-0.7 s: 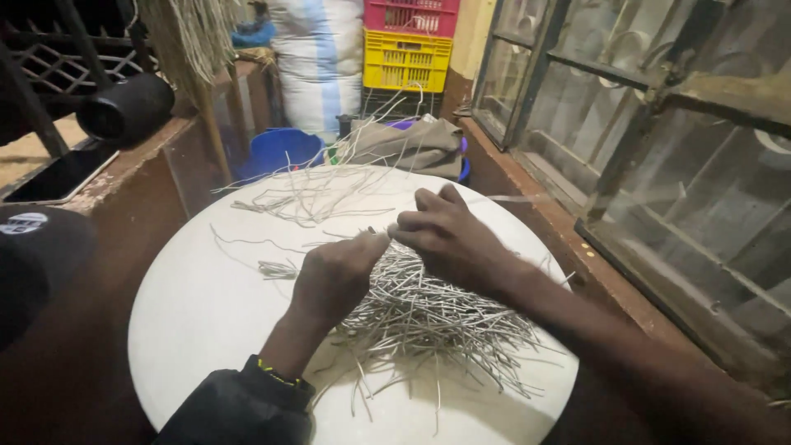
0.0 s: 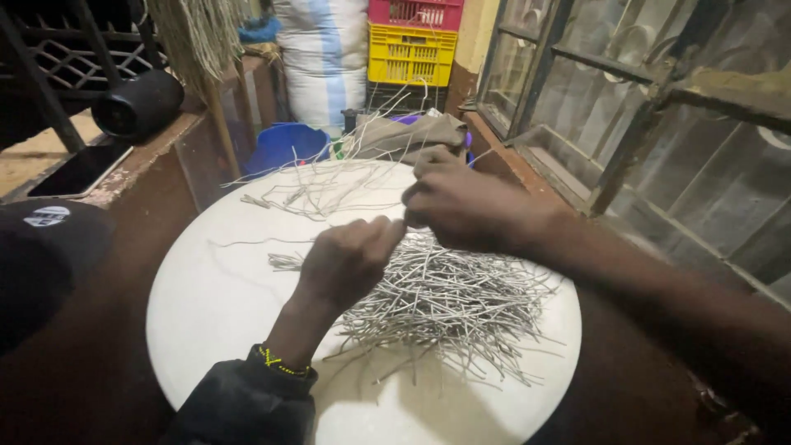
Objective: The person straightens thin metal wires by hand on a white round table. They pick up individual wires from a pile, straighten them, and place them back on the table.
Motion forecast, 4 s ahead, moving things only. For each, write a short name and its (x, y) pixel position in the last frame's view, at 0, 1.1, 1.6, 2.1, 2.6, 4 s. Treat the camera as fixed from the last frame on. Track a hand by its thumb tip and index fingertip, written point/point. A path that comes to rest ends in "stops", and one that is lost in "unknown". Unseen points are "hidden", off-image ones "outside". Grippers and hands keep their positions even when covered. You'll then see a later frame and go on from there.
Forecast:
long thin metal wire: (403, 225) (422, 162) (452, 219) (448, 153) (450, 238) (412, 226)
left hand: (376, 231)/(388, 234) (397, 176)/(419, 174) (422, 211)/(427, 215) (444, 157)/(434, 143) (419, 241)/(436, 248) (406, 258)/(422, 225)
right hand: (421, 216)/(421, 231) (438, 162)/(428, 181) (470, 221)/(454, 235) (452, 163)/(430, 162) (468, 240)/(459, 238) (422, 253)/(413, 216)

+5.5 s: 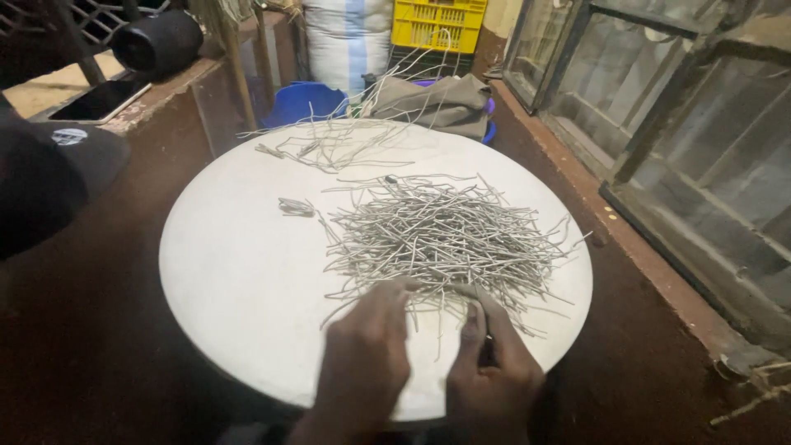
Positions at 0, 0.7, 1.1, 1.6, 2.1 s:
long thin metal wire: hidden hidden hidden (419, 287) (406, 391)
left hand: (401, 298)/(416, 283) (327, 280)/(376, 236) (338, 283)/(375, 289) (373, 311)/(413, 283) (373, 357)/(405, 401)
right hand: (476, 308)/(458, 289) (453, 296)/(452, 234) (501, 380)/(453, 356) (471, 335)/(431, 285) (438, 395)/(402, 405)

